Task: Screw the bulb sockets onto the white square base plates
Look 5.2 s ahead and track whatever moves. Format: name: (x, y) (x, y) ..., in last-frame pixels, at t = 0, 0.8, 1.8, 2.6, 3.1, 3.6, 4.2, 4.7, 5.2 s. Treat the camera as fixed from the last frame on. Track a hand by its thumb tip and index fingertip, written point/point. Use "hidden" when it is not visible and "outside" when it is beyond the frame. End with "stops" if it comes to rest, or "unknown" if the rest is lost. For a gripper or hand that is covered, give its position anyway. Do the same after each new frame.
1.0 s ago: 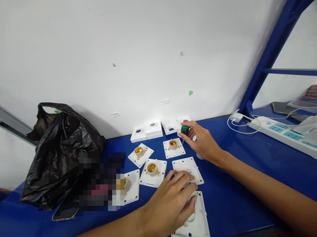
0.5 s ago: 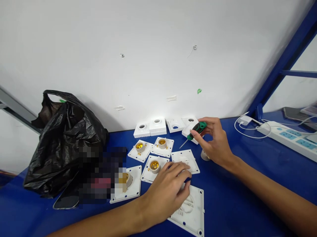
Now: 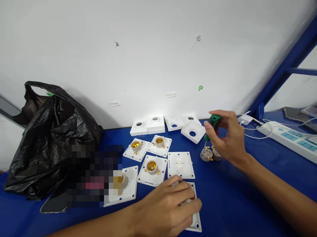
green and black screwdriver: (211, 128) (223, 115) (224, 117) (219, 121) (215, 124) (211, 127) (211, 127) (210, 127) (209, 130)
white square base plate: (185, 207) (201, 202) (201, 202) (201, 202) (201, 202) (188, 198) (188, 198) (185, 198) (189, 198)
ceramic bulb socket with brass insert: (206, 155) (218, 154) (203, 183) (197, 182) (196, 195) (183, 186) (188, 187) (185, 189) (187, 191)
left hand: (194, 205)/(198, 207) (210, 160)/(215, 162) (202, 187)/(201, 176) (199, 194)/(204, 175) (196, 209)/(206, 190) (193, 194)/(189, 180) (188, 195)/(197, 180) (181, 198)/(196, 185) (194, 204)/(199, 184)
right hand: (204, 124)/(209, 115) (220, 110)/(224, 104) (220, 111)/(225, 106) (214, 116)/(218, 110) (210, 119)/(214, 113) (206, 122)/(210, 116) (205, 123)/(210, 116) (205, 123)/(209, 117) (202, 127)/(207, 120)

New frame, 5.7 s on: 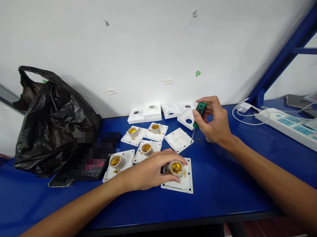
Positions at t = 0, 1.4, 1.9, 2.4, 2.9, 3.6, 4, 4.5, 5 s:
green and black screwdriver: (199, 115) (205, 112) (204, 112) (184, 132) (180, 135) (179, 135) (179, 136) (180, 137) (177, 139)
small metal screw: (199, 140) (199, 140) (195, 140) (176, 169) hidden hidden hidden hidden hidden
left hand: (182, 183)/(189, 168) (174, 174)/(178, 165) (174, 180)/(176, 165) (174, 180)/(176, 166) (176, 179)/(177, 164) (175, 178)/(177, 165) (175, 178)/(178, 165) (174, 179)/(179, 166) (175, 181)/(178, 168)
right hand: (193, 113)/(197, 105) (199, 108)/(200, 100) (200, 106)/(203, 99) (186, 128)/(191, 115) (182, 135)/(183, 120) (180, 136)/(181, 119) (181, 138)/(182, 121) (181, 139)/(182, 123) (177, 145)/(178, 125)

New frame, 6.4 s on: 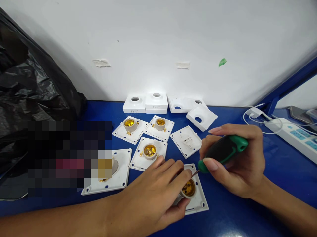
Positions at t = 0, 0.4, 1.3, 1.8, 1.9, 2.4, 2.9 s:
green and black screwdriver: (219, 152) (218, 151) (217, 149) (221, 155) (221, 156) (224, 161) (226, 162)
right hand: (199, 163)/(214, 134) (199, 165)/(212, 134) (199, 167)/(209, 131) (198, 172)/(207, 137) unknown

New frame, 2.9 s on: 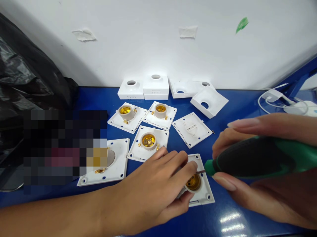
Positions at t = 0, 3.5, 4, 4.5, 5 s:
green and black screwdriver: (250, 159) (237, 177) (255, 186) (245, 168) (238, 159)
right hand: (210, 183)/(213, 154) (197, 175)/(210, 175) (207, 183)/(218, 181) (205, 178)/(214, 172) (200, 171)/(209, 166)

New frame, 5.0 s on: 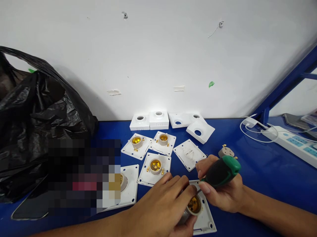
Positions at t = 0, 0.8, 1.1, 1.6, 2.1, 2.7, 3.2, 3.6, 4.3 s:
green and black screwdriver: (218, 174) (212, 166) (210, 162) (210, 160) (210, 160) (211, 162) (215, 166) (215, 162) (216, 165)
left hand: (194, 220)/(196, 201) (195, 218)/(198, 194) (196, 219)/(199, 194) (195, 219)/(197, 198) (196, 219)/(199, 196) (197, 219)/(201, 192) (197, 222)/(200, 197) (196, 223)/(199, 200) (197, 223)/(198, 202)
right hand: (196, 185)/(201, 180) (194, 180)/(197, 177) (192, 173)/(196, 173) (191, 174)/(192, 174) (191, 175)/(190, 176) (189, 180)/(187, 179) (209, 183)/(190, 178) (201, 175)/(190, 169) (206, 172)/(198, 164)

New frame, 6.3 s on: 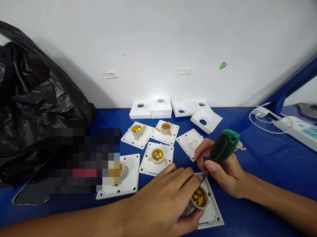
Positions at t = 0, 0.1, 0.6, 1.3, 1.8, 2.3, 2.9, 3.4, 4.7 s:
green and black screwdriver: (220, 151) (221, 150) (219, 150) (213, 146) (213, 145) (213, 144) (223, 152) stops
left hand: (205, 215)/(206, 191) (204, 215)/(206, 190) (204, 215)/(206, 188) (204, 214)/(204, 186) (204, 211)/(204, 186) (205, 213)/(205, 181) (202, 210)/(203, 192) stops
right hand: (202, 164)/(197, 164) (202, 165)/(196, 166) (201, 167)/(194, 169) (197, 163)/(191, 169) (196, 162)/(191, 169) (193, 164)/(190, 169) (189, 176)/(188, 174) (189, 176)/(185, 173) (188, 174)/(184, 171)

